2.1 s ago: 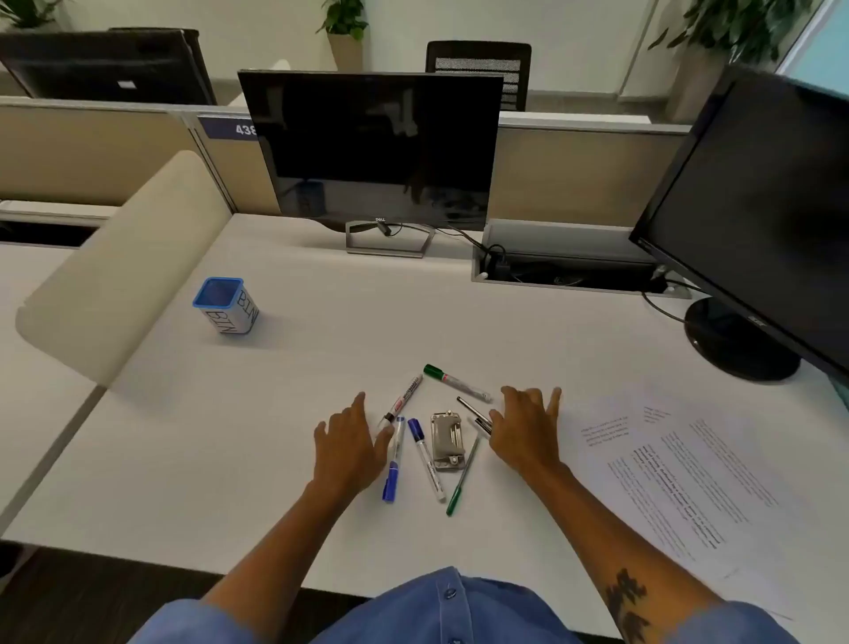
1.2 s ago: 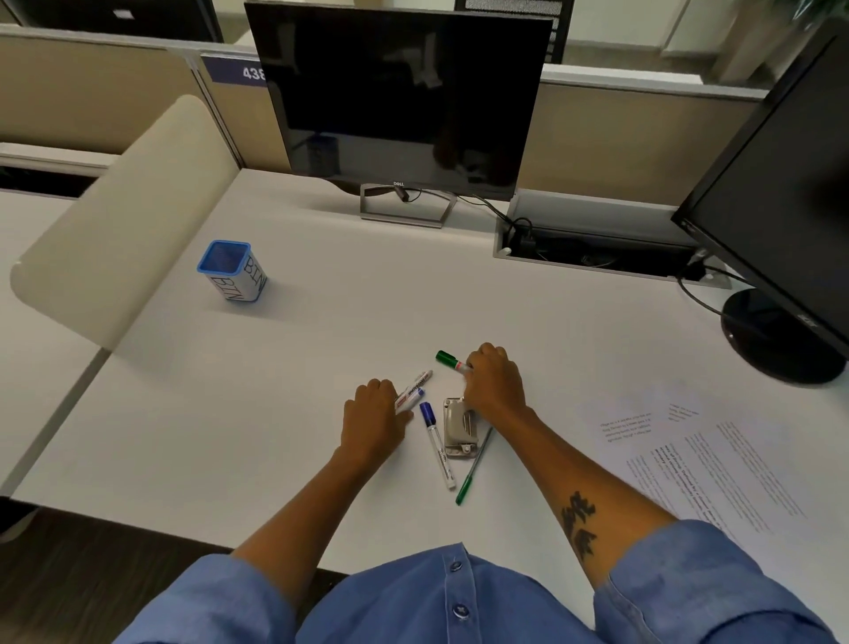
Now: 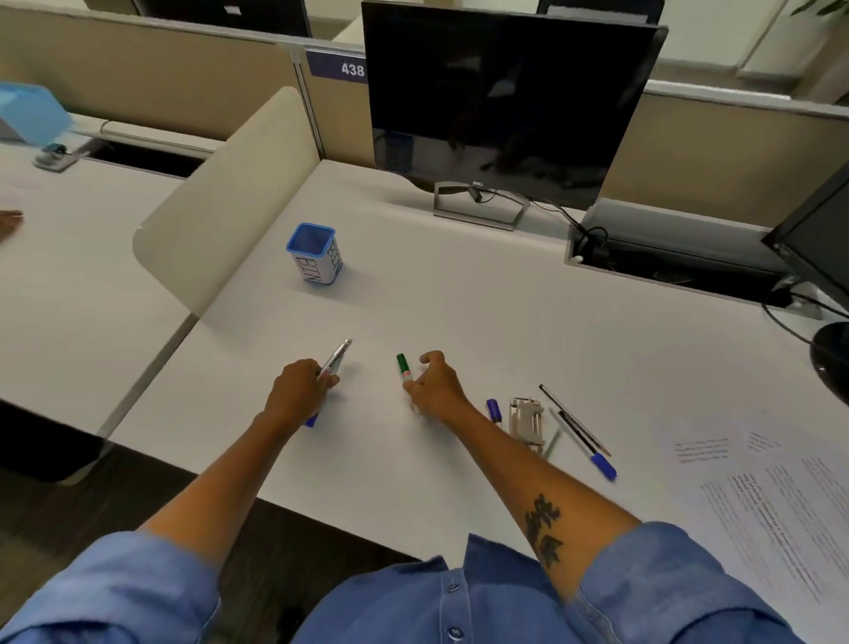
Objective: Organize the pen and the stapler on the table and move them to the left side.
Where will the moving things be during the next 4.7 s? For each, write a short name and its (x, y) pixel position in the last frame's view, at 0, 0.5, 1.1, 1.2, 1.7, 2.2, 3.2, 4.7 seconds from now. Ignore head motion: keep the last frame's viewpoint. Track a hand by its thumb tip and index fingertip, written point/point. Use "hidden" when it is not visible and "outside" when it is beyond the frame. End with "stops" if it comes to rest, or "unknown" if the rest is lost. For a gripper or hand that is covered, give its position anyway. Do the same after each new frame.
white marker with black band: (333, 360) (254, 357) (223, 352) (223, 352) (217, 351) (215, 349) (213, 365) (213, 365)
clear pen with blue cap: (321, 396) (240, 397) (211, 389) (209, 389) (217, 382) (233, 385) stops
white marker with green cap: (407, 378) (299, 389) (245, 374) (245, 374) (232, 378) (247, 380) stops
white marker with blue cap: (495, 414) (495, 414) (495, 414) (495, 414) (495, 414) (495, 414) (503, 442) (474, 426)
bunch of thin pens: (573, 432) (573, 432) (573, 432) (573, 432) (573, 432) (573, 432) (565, 413) (568, 436)
left hand: (329, 377)/(315, 391) (256, 374)/(238, 385) (226, 362)/(212, 372) (224, 361)/(211, 371) (213, 358)/(208, 368) (218, 363)/(206, 359) (510, 438)/(487, 404) (475, 439)/(468, 418)
right hand: (400, 377)/(418, 361) (280, 391)/(311, 364) (225, 375)/(255, 348) (225, 373)/(256, 348) (229, 376)/(255, 350) (238, 382)/(262, 356) (550, 408)/(555, 391) (571, 455)/(574, 441)

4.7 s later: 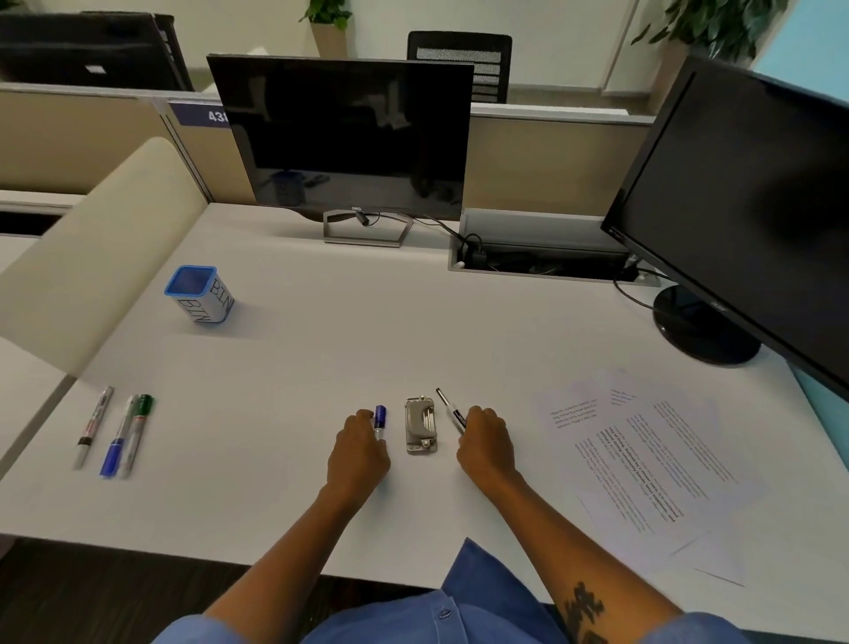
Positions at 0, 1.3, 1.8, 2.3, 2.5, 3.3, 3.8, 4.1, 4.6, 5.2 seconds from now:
white marker with blue cap: (379, 430) (340, 417) (168, 388) (74, 418) (79, 420) (109, 412) stops
bunch of thin pens: (459, 421) (461, 390) (306, 385) (187, 431) (164, 427) (149, 427) stops
left hand: (379, 441)/(372, 423) (327, 426)/(325, 424) (156, 402)/(153, 404) (66, 429)/(65, 429) (76, 429)/(73, 427) (106, 410)/(104, 409) (106, 407)/(102, 409) (110, 398)/(103, 391) (239, 368)/(220, 340) (506, 392)/(477, 353)
right hand: (469, 439)/(471, 426) (468, 398)/(467, 391) (297, 395)/(305, 380) (180, 431)/(182, 428) (161, 426)/(158, 420) (146, 415)/(162, 409) (162, 417)/(169, 410) (175, 410)/(185, 406) (248, 381)/(270, 338) (521, 385)/(540, 350)

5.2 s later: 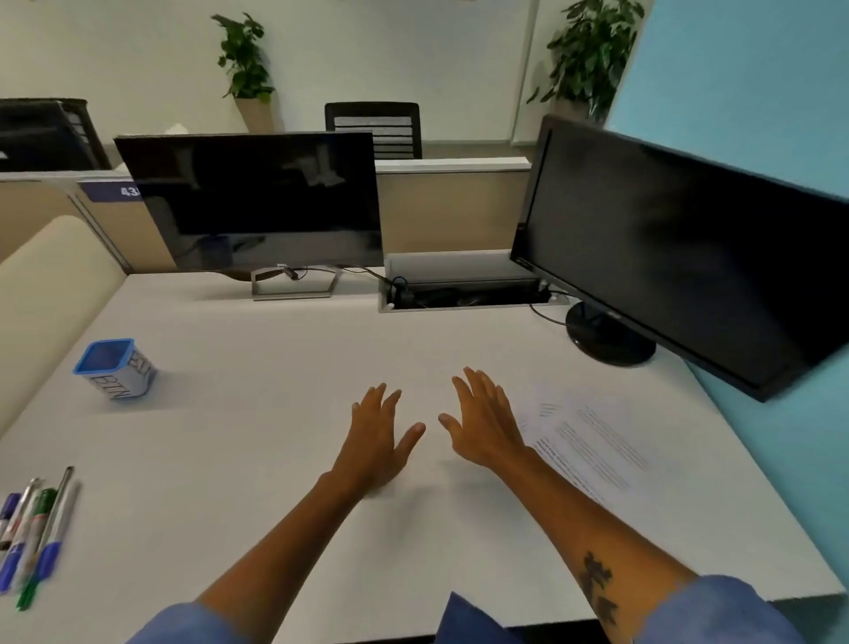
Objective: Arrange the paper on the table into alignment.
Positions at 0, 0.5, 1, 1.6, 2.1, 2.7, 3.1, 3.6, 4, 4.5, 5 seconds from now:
stack of printed paper sheets: (586, 449) (541, 481) (539, 491) (525, 498) (526, 486) (524, 488) (512, 491) (493, 469) (485, 473) (481, 481) (477, 476)
left hand: (423, 422)/(397, 389) (498, 463)/(459, 426) (505, 437)/(474, 409) (502, 445)/(473, 409) (501, 443)/(474, 407) (518, 439)/(491, 433) (512, 425)/(504, 426) (502, 420)/(485, 407) (474, 426)/(450, 414) (474, 433)/(453, 421) (469, 435)/(458, 421)
right hand: (442, 413)/(457, 377) (575, 425)/(615, 408) (582, 433)/(621, 401) (549, 431)/(578, 389) (539, 432)/(554, 395) (539, 437)/(551, 396) (532, 433)/(545, 397) (569, 407)/(595, 383) (558, 409)/(546, 414) (539, 420)/(539, 404) (537, 429)/(541, 417)

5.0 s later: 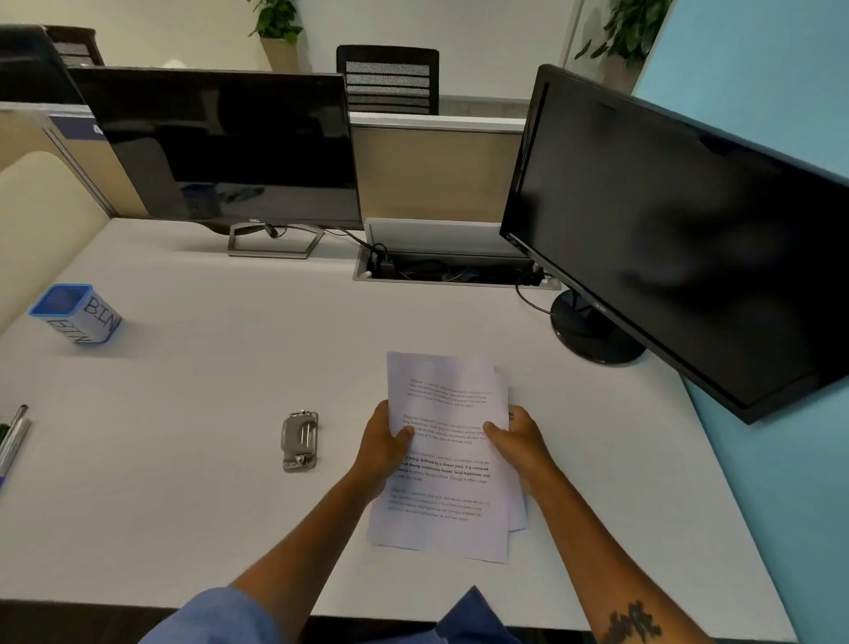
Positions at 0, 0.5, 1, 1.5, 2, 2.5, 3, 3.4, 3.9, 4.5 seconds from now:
stack of printed paper sheets: (446, 455) (447, 362) (447, 376) (449, 372) (444, 374) (454, 398) (450, 380) (447, 407) (448, 402) (447, 375)
left hand: (412, 421)/(404, 405) (398, 349)/(393, 346) (405, 378)/(397, 371) (404, 382)/(395, 367) (390, 384)/(390, 374) (401, 368)/(391, 341) (375, 378)/(370, 363) (373, 412)/(370, 395) (380, 377)/(387, 371) (407, 368)/(351, 315)
right hand: (486, 423)/(496, 410) (495, 358)/(507, 353) (487, 390)/(499, 382) (480, 395)/(496, 378) (489, 393)/(523, 369) (508, 382)/(502, 374) (521, 388)/(526, 378) (505, 418)/(514, 412) (504, 394)/(555, 335) (484, 376)/(494, 357)

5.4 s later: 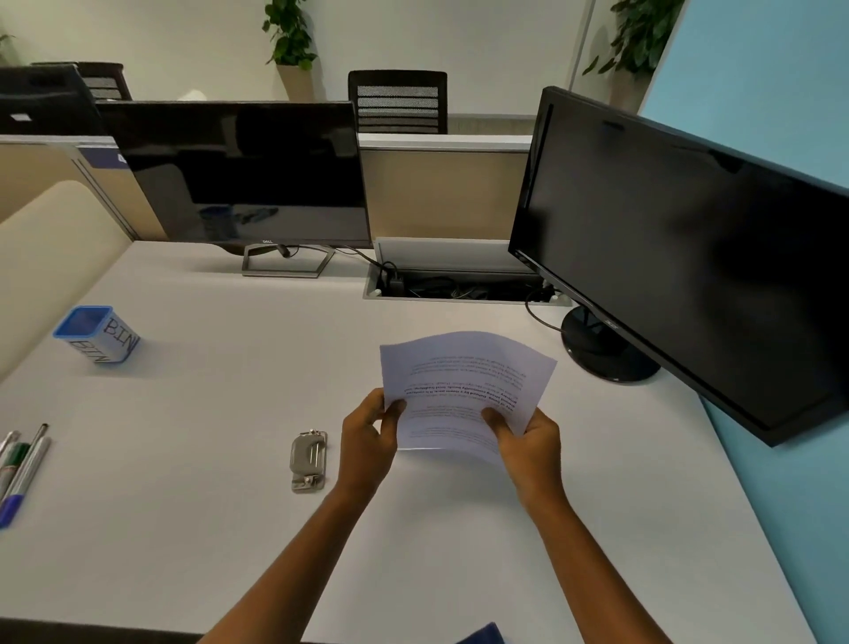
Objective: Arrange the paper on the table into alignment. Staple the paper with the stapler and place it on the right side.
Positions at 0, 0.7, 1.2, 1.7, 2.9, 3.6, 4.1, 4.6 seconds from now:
stack of printed paper sheets: (460, 393) (457, 419) (450, 394) (446, 429) (410, 462) (398, 485) (388, 477) (379, 474)
metal hole punch (stapler): (309, 461) (309, 461) (309, 461) (309, 461) (309, 461) (291, 460) stops
left hand: (399, 405)/(407, 394) (385, 380)/(336, 330) (374, 395)/(372, 378) (370, 429)/(367, 411) (291, 428)/(286, 414) (296, 446)/(301, 441) stops
right hand: (487, 410)/(499, 398) (500, 405)/(490, 397) (508, 410)/(517, 401) (495, 445)/(509, 436) (439, 435)/(443, 419) (429, 461)/(431, 450) (418, 460)/(424, 447) (409, 458)/(416, 445)

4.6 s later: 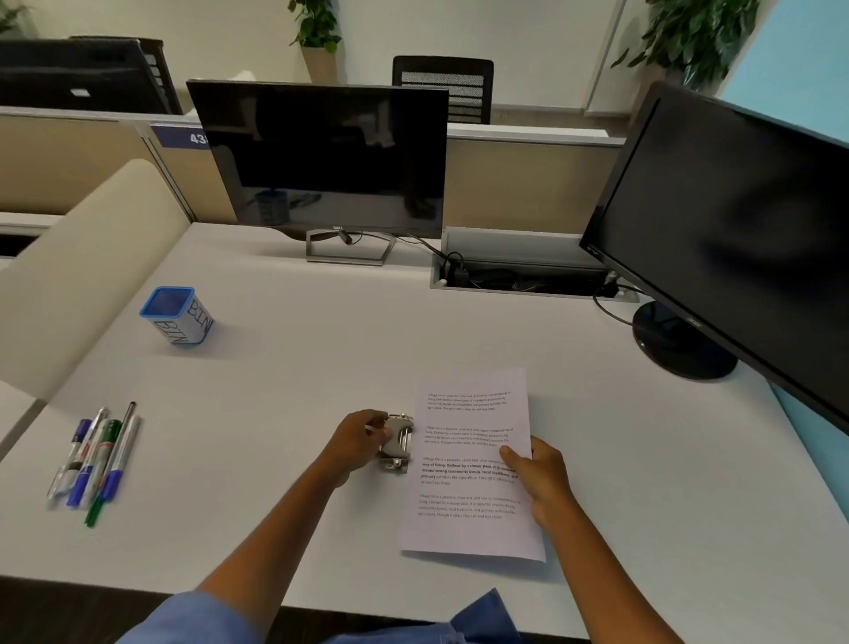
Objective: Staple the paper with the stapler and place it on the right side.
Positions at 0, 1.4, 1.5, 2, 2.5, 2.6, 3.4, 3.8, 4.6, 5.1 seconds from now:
stack of printed paper sheets: (471, 462) (455, 458) (454, 457) (454, 455) (453, 456) (454, 456) (455, 453) (453, 455) (480, 447) (519, 439)
left hand: (387, 432)/(388, 421) (388, 418)/(388, 417) (384, 402)/(381, 409) (387, 394)/(362, 381) (380, 396)/(355, 375) (378, 399)/(354, 376) (381, 394)/(356, 374) (385, 393)/(358, 379) (434, 393)/(409, 362) (475, 420)/(457, 401)
right hand: (504, 448)/(506, 435) (485, 441)/(488, 429) (485, 441)/(487, 429) (485, 440)/(486, 429) (483, 439)/(483, 429) (482, 439)/(483, 430) (485, 436)/(486, 427) (483, 438)/(484, 426) (511, 435)/(512, 421) (554, 430)/(555, 416)

